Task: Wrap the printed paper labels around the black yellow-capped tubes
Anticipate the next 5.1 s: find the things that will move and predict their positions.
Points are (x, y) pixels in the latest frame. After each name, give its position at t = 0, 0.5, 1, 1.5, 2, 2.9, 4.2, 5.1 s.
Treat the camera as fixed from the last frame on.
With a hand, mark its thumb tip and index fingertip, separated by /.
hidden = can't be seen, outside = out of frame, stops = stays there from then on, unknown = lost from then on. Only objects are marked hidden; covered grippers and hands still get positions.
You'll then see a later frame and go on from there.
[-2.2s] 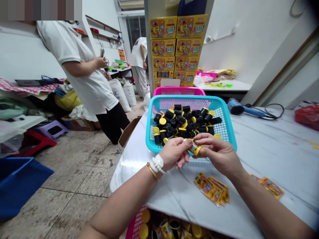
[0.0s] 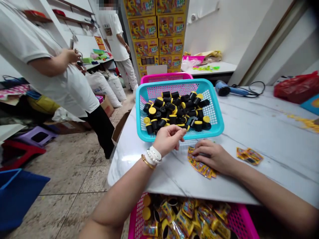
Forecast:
printed yellow label: hidden (193, 152) (179, 124) (182, 126) (183, 126) (189, 124) (183, 128) (170, 123)
left hand: (190, 129)/(185, 136) (192, 134)/(186, 142) (181, 124)/(178, 130) (176, 123)/(176, 124) (178, 125)/(179, 124) (180, 126)/(181, 126) (180, 129)/(180, 131) (171, 119)/(170, 123)
right hand: (194, 156)/(193, 158) (194, 150)/(194, 154) (186, 119)/(185, 116) (183, 125)/(187, 129) (185, 127)/(186, 129) (186, 125)/(189, 125) (180, 131)/(182, 135) (182, 112)/(181, 106)

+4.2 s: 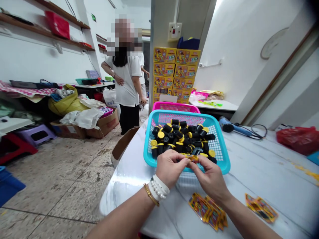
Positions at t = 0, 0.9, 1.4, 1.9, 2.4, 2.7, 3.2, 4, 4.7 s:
printed yellow label: (192, 159) (179, 151) (182, 154) (182, 155) (183, 155) (185, 154) (189, 159) (186, 156) (186, 158)
black yellow-capped tube: hidden (194, 138) (193, 157) (195, 162) (204, 155) (206, 156) (199, 160) (204, 157) (197, 164)
left hand: (189, 159)/(189, 161) (181, 148)/(179, 150) (182, 149)/(180, 152) (185, 150)/(182, 155) (183, 150)/(181, 155) (184, 149)/(180, 153) (191, 154)/(186, 161) (188, 150)/(183, 155) (188, 151)/(183, 156)
right hand: (189, 161)/(189, 166) (192, 142)/(190, 136) (193, 159)/(188, 150) (194, 166)/(187, 150) (203, 158)/(202, 142) (204, 157)/(200, 148) (198, 162)/(194, 150) (201, 160)/(200, 153) (196, 168)/(195, 158)

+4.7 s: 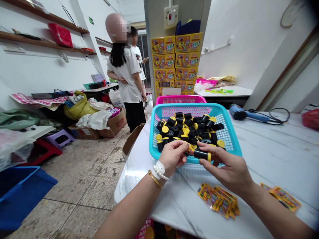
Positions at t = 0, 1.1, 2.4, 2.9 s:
printed yellow label: (190, 150) (193, 150) (194, 150) (199, 158)
black yellow-capped tube: (202, 155) (204, 154) (196, 151) (200, 159)
left hand: (192, 143)/(188, 148) (200, 151)/(195, 146) (203, 154)/(197, 151) (201, 150)/(199, 158)

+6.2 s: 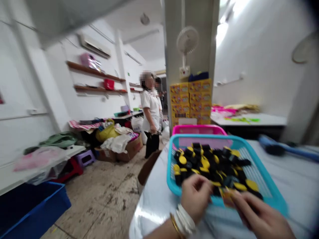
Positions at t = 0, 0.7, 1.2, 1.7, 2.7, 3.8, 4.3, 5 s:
printed yellow label: hidden (233, 195) (230, 193) (222, 191) (221, 187) (218, 190) (212, 163) (202, 119)
black yellow-capped tube: hidden hidden hidden (245, 187) (236, 190) (230, 195) (221, 165) (207, 119)
left hand: (215, 181)/(213, 188) (226, 191)/(225, 191) (228, 192)/(226, 194) (223, 188)/(221, 191) (216, 182)/(216, 184) (230, 193)/(223, 188) unknown

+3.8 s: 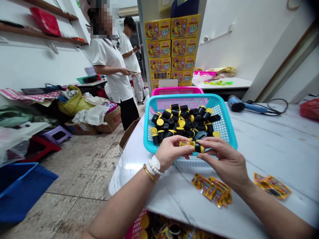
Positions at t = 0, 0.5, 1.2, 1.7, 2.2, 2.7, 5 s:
printed yellow label: (187, 145) (185, 121) (178, 53) (150, 87) (172, 175) (174, 194) hidden
black yellow-capped tube: (197, 147) (195, 122) (187, 53) (154, 87) (174, 176) (177, 196) hidden

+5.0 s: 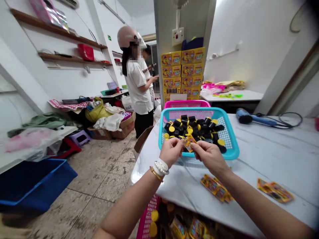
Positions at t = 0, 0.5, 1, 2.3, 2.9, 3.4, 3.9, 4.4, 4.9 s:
printed yellow label: (189, 143) (184, 139) (185, 141) (188, 136) (185, 136) (185, 138) (186, 137) (178, 133) (178, 133)
left hand: (185, 136)/(181, 145) (182, 130)/(180, 138) (185, 134)/(183, 138) (181, 133)/(183, 137) (184, 133)/(183, 134) (184, 133)/(183, 137) (185, 133)/(184, 137) (177, 128)/(175, 132) (180, 131)/(178, 133)
right hand: (189, 140)/(195, 152) (184, 133)/(187, 141) (189, 130)/(190, 136) (192, 132)/(192, 136) (189, 135)/(189, 139) (184, 140)/(183, 135) (182, 140)/(184, 145) (179, 148)/(179, 142) (194, 146)/(183, 149)

